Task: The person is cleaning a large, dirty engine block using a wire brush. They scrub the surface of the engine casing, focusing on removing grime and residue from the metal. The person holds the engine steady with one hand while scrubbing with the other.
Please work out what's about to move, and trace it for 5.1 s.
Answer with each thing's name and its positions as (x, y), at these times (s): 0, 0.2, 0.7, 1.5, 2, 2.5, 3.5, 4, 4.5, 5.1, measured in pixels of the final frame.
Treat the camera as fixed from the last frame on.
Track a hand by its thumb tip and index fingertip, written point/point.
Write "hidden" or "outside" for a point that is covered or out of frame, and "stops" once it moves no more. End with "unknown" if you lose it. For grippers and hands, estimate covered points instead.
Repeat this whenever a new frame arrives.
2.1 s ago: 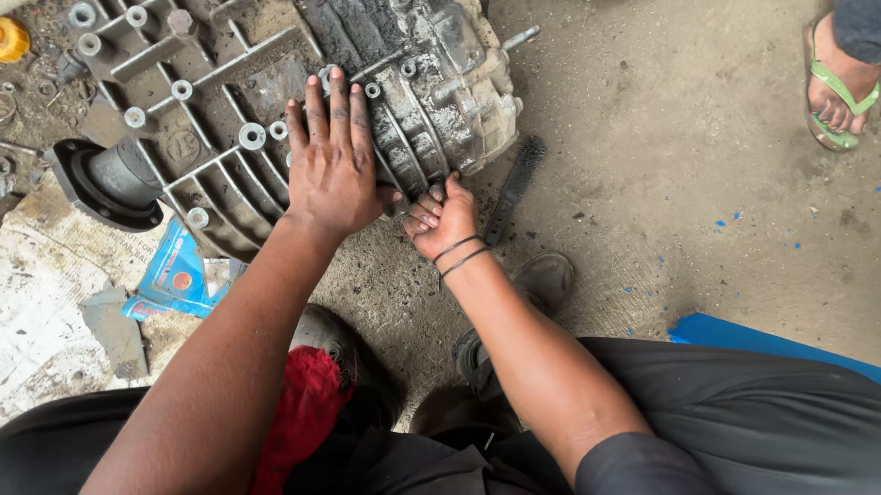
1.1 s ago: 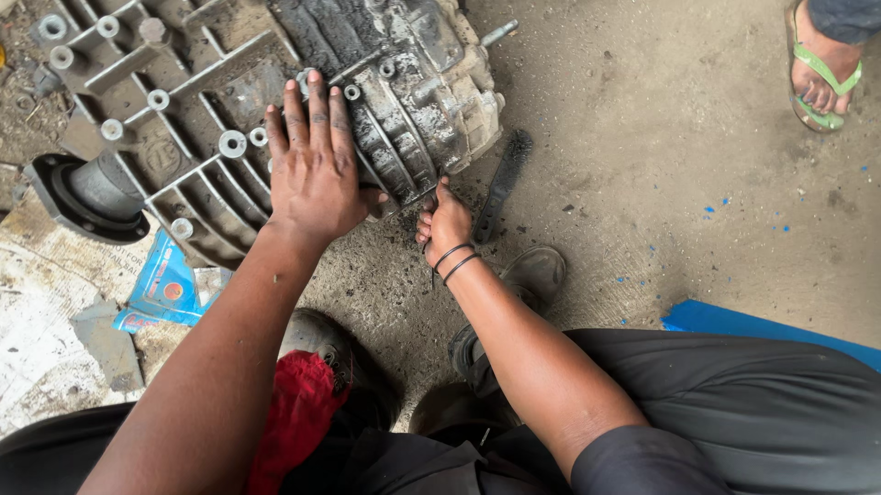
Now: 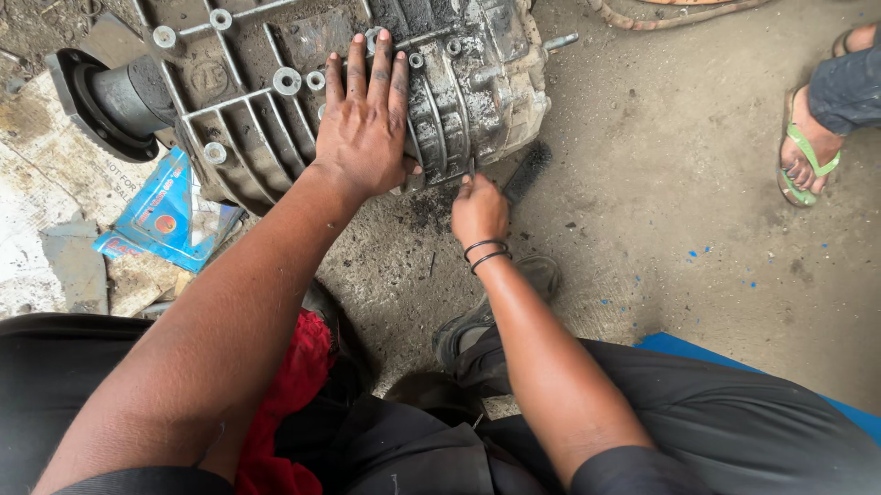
thin metal scraper blade: (471, 169) (482, 164) (488, 155) (447, 230) (491, 163) (493, 157) (490, 179) (489, 156) (487, 164) (487, 154)
right hand: (467, 179)/(464, 187) (482, 171)/(481, 187) (486, 160)/(485, 173) (451, 234)/(454, 243) (492, 164)/(486, 193) (493, 159)/(487, 190) (491, 181)/(491, 201) (490, 155)/(485, 185) (488, 164)/(484, 190) (488, 155)/(487, 178)

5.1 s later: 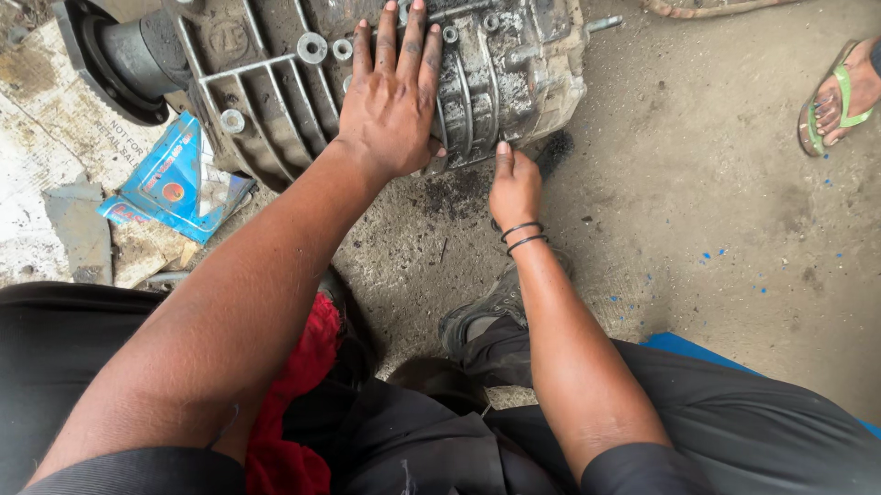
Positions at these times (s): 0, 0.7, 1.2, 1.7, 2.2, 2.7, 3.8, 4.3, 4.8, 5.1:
thin metal scraper blade: (502, 142) (504, 148) (506, 143) (500, 155) (495, 153) (501, 151) (503, 158) stops
right hand: (504, 143)/(500, 167) (504, 149)/(504, 176) (508, 143)/(504, 168) (502, 155)/(500, 174) (497, 153)/(494, 175) (500, 149)/(501, 181) (504, 164)/(504, 177) (497, 161)/(496, 168) (509, 170)/(509, 172) (503, 171)/(500, 174)

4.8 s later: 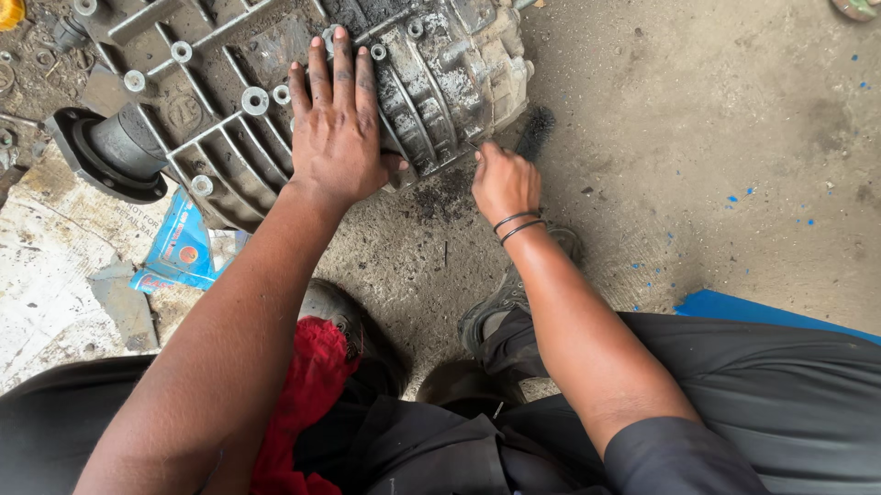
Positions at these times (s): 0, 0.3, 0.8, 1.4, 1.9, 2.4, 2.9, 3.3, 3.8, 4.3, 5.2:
thin metal scraper blade: (476, 148) (473, 151) (467, 154) (467, 151) (471, 154) (467, 156) (464, 159) stops
right hand: (483, 158)/(485, 159) (478, 159)/(478, 164) (476, 162)/(475, 167) (469, 157)/(469, 158) (479, 159)/(483, 166) (469, 160)/(470, 167) (466, 164)/(462, 170) (461, 163)/(458, 176) stops

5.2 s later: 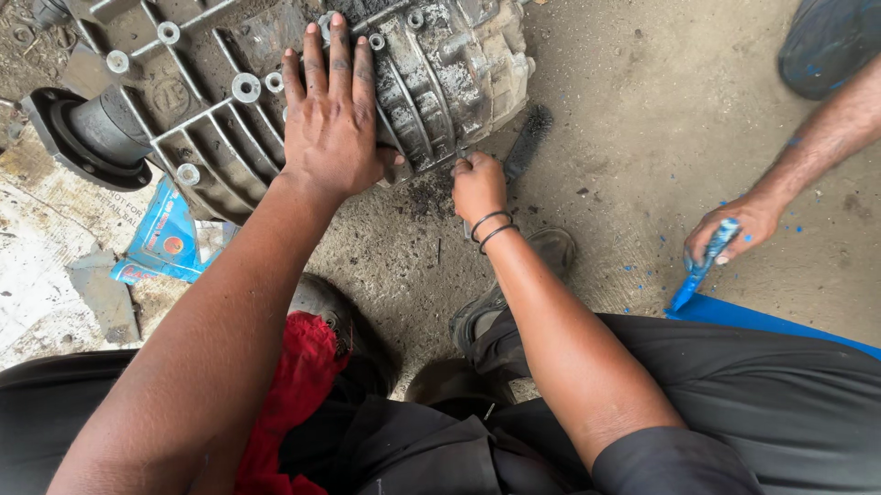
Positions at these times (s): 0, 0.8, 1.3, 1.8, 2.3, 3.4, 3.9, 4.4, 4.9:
right hand: (459, 161)/(456, 174) (459, 156)/(454, 168) (463, 156)/(457, 164) (461, 159)/(459, 172) (470, 159)/(471, 163) (471, 159)/(474, 166) (467, 151)/(464, 162) (472, 164)/(476, 169) (460, 156)/(453, 164)

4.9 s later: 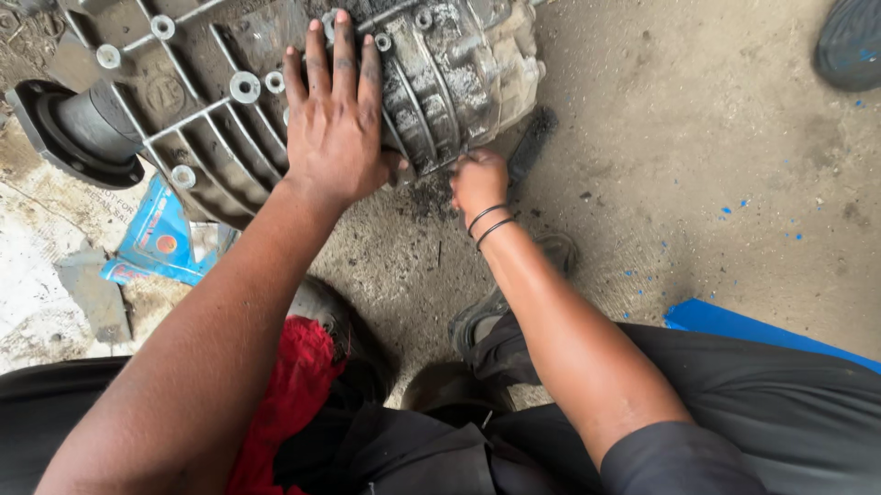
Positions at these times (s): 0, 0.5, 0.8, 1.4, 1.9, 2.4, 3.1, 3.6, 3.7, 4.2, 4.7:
thin metal scraper blade: (458, 159) (469, 156) (465, 156) (467, 157) (462, 155) (470, 150) (470, 155) (467, 182) (463, 173) (471, 153) (466, 165)
right hand: (461, 156)/(454, 164) (470, 162)/(467, 174) (463, 155)/(457, 166) (464, 160)/(458, 173) (460, 158)/(457, 166) (472, 161)/(472, 162) (470, 163)/(475, 169) (466, 161)/(459, 173) (472, 170)/(466, 173) (476, 162)/(481, 167) (469, 164)/(466, 173)

